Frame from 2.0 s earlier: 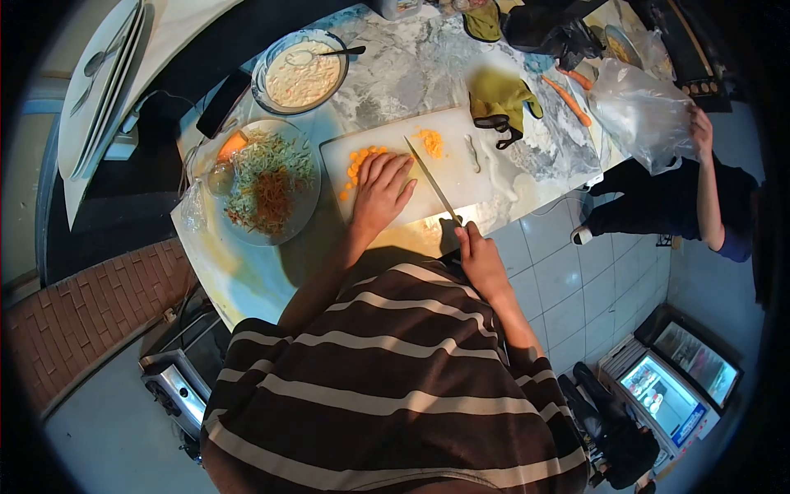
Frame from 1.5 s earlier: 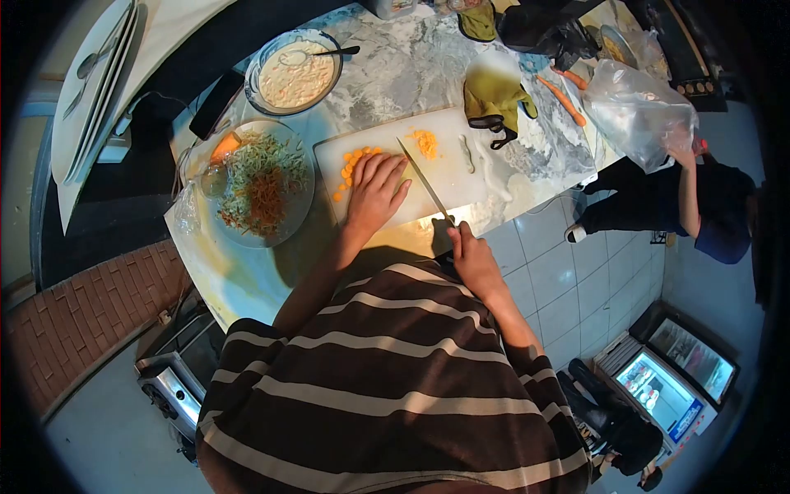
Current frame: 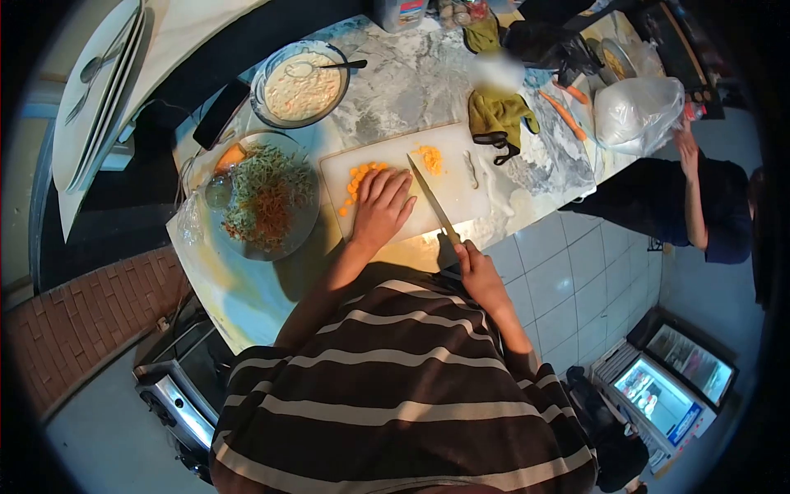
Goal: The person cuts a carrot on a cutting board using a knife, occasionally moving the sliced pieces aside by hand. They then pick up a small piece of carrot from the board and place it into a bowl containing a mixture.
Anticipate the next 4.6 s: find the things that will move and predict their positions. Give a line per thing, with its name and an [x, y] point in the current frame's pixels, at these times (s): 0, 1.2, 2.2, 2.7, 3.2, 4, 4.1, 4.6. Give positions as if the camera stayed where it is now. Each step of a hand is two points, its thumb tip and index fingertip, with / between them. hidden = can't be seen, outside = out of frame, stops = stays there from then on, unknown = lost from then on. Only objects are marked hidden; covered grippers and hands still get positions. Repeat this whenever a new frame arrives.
kitchen knife: [441, 215] [436, 219] [439, 222] [446, 229] [450, 230] [458, 225] [455, 226] [456, 232]
left hand: [413, 197]/[409, 175] [409, 198]/[408, 178] [402, 195]/[404, 178] [393, 187]/[392, 171] [415, 170]/[418, 162] [399, 173]/[411, 157] [403, 177]/[415, 160] [408, 180]/[422, 163]
right hand: [458, 243]/[461, 246] [447, 245]/[455, 252] [451, 243]/[453, 252] [463, 242]/[460, 267] [471, 245]/[470, 272] [475, 248]/[470, 274] [473, 250]/[467, 276] [469, 255]/[459, 276]

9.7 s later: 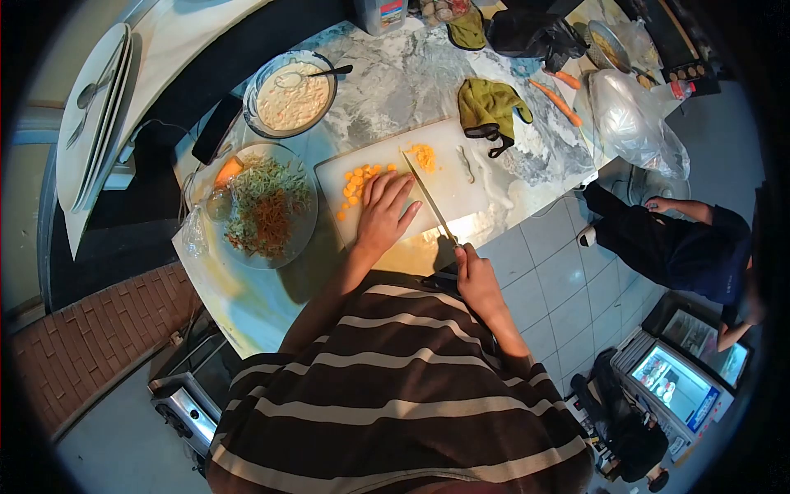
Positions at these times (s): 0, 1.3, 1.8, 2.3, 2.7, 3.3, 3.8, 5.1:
kitchen knife: [439, 216] [440, 220] [429, 215] [445, 215] [435, 220] [452, 227] [459, 231] [439, 229]
right hand: [458, 246]/[462, 254] [456, 240]/[451, 260] [447, 245]/[458, 250] [464, 242]/[463, 256] [457, 240]/[457, 264] [467, 255]/[461, 276] [472, 265]/[477, 268] [454, 256]/[457, 263]

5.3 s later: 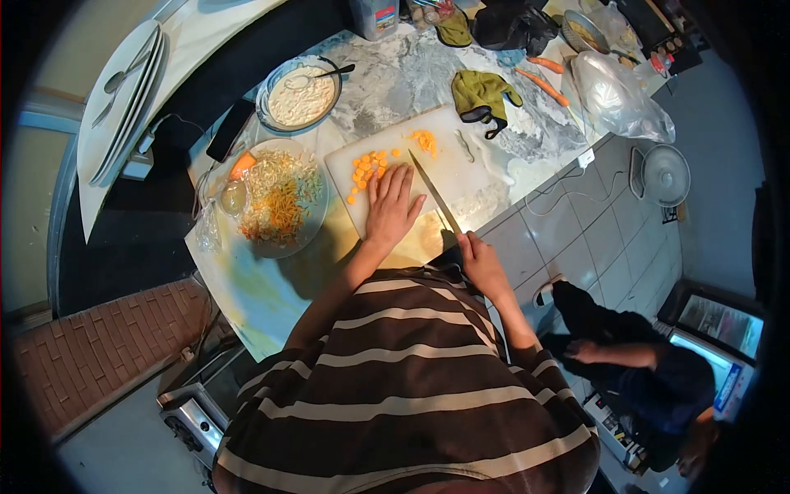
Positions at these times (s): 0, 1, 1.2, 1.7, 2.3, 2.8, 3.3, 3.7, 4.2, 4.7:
kitchen knife: [444, 207] [449, 196] [445, 202] [444, 199] [442, 200] [443, 199] [449, 204] [455, 201] [453, 194] [461, 200]
right hand: [460, 231]/[464, 240] [465, 220]/[473, 230] [462, 225]/[468, 234] [461, 224]/[469, 233] [458, 224]/[468, 233] [458, 221]/[467, 231] [464, 218]/[465, 230] [471, 224]/[475, 234] [469, 222]/[484, 227] [477, 227]/[493, 231]

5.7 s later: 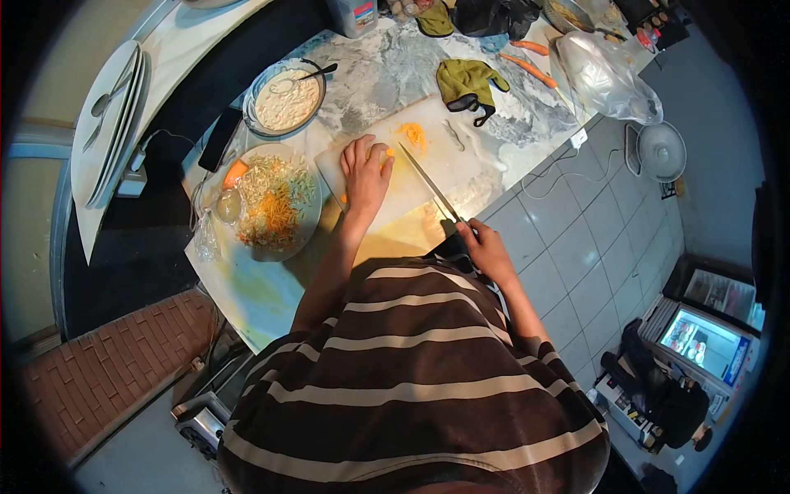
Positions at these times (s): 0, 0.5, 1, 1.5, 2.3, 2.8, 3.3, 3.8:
kitchen knife: [441, 198] [441, 186] [428, 186] [428, 185] [429, 191] [429, 191] [432, 184] [427, 190]
left hand: [390, 158]/[385, 144] [400, 177]/[391, 157] [403, 180]/[396, 161] stops
right hand: [459, 220]/[468, 230] [458, 212]/[465, 224] [445, 205]/[451, 215] [447, 206]/[452, 214] [448, 213]/[456, 222] [445, 213]/[454, 219] [452, 210]/[463, 212] [447, 213]/[457, 220]

